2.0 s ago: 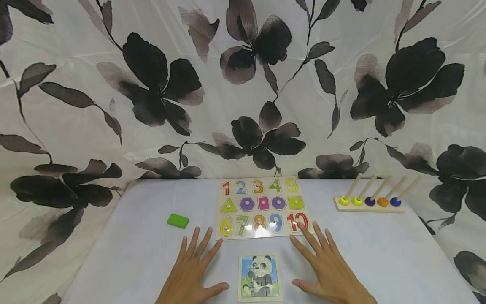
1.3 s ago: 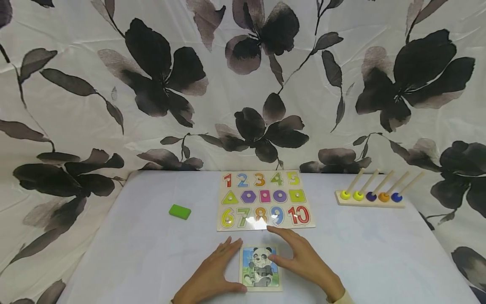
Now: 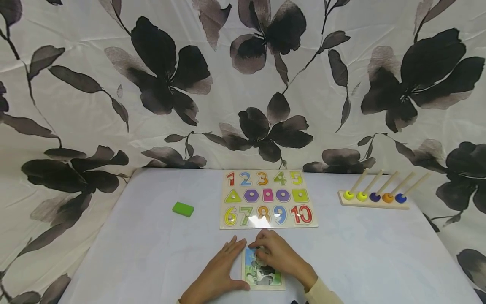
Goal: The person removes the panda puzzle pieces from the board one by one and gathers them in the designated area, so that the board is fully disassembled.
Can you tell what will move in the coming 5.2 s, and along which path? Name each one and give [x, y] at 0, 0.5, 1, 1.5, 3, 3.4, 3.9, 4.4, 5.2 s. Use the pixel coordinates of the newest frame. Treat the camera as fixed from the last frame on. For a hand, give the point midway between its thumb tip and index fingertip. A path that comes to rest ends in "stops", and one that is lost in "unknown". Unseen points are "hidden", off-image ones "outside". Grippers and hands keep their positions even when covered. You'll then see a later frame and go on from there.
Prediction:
blue sky corner puzzle piece: [250, 253] [250, 253] [250, 253] [250, 253] [250, 251] [250, 252] [251, 251] [250, 252] [266, 244]
left hand: [242, 261] [242, 261] [246, 274] [248, 272] [248, 272] [249, 271] [252, 270] [253, 270] unknown
right hand: [246, 248] [244, 247] [244, 247] [244, 246] [244, 245] [244, 244] [245, 245] [244, 247] [262, 237]

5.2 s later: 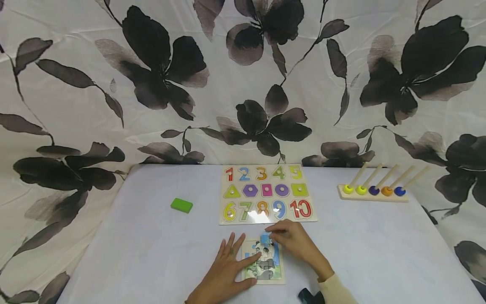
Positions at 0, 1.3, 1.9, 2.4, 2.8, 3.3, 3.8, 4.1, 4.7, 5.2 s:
blue sky corner puzzle piece: [265, 240] [299, 245] stops
right hand: [261, 233] [293, 238] [286, 232] [255, 238] [248, 243] [247, 245] [247, 247] [250, 244] stops

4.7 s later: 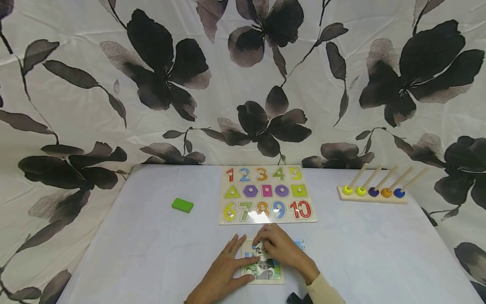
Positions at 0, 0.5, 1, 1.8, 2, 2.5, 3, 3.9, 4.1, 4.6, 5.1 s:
panda face puzzle piece: [258, 248] [260, 247] [260, 245] [295, 230] [313, 230] [323, 241] [321, 242] stops
right hand: [252, 241] [251, 243] [249, 244] [283, 228] [300, 228] [311, 237] [309, 238] [308, 236] [304, 232] [266, 242] [263, 246]

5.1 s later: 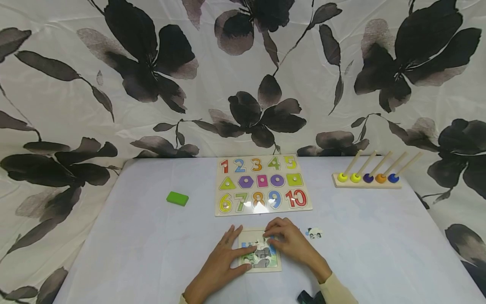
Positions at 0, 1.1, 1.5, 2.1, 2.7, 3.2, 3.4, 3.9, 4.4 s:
panda ear and sky corner puzzle piece: [269, 237] [268, 236] [267, 237] [269, 235] [315, 222] [333, 230] [333, 231] stops
right hand: [258, 237] [262, 230] [260, 233] [261, 233] [306, 219] [323, 226] [324, 228] [320, 228] [320, 229]

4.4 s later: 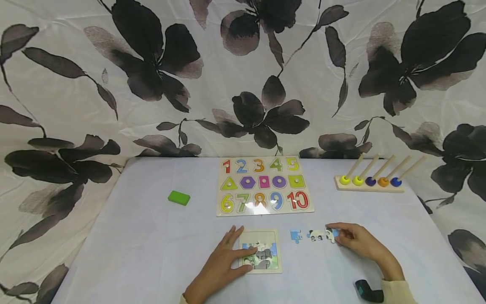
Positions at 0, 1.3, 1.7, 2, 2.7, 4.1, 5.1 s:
blue-green panda paw puzzle piece: [247, 246] [247, 246] [248, 246] [249, 246] [249, 246] [273, 232] [301, 254]
right hand: [322, 231] [258, 234] [247, 240] [248, 240] [246, 242] [270, 229] [296, 248]

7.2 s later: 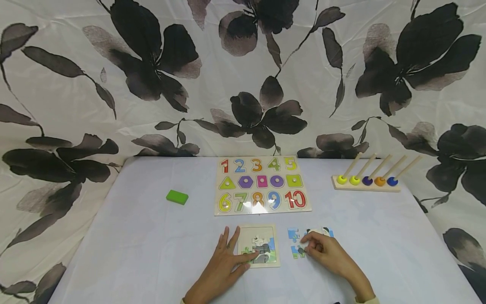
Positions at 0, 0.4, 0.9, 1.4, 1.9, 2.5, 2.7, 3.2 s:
right hand: [295, 245] [284, 238] [256, 234] [253, 234] [254, 235] [253, 236] stops

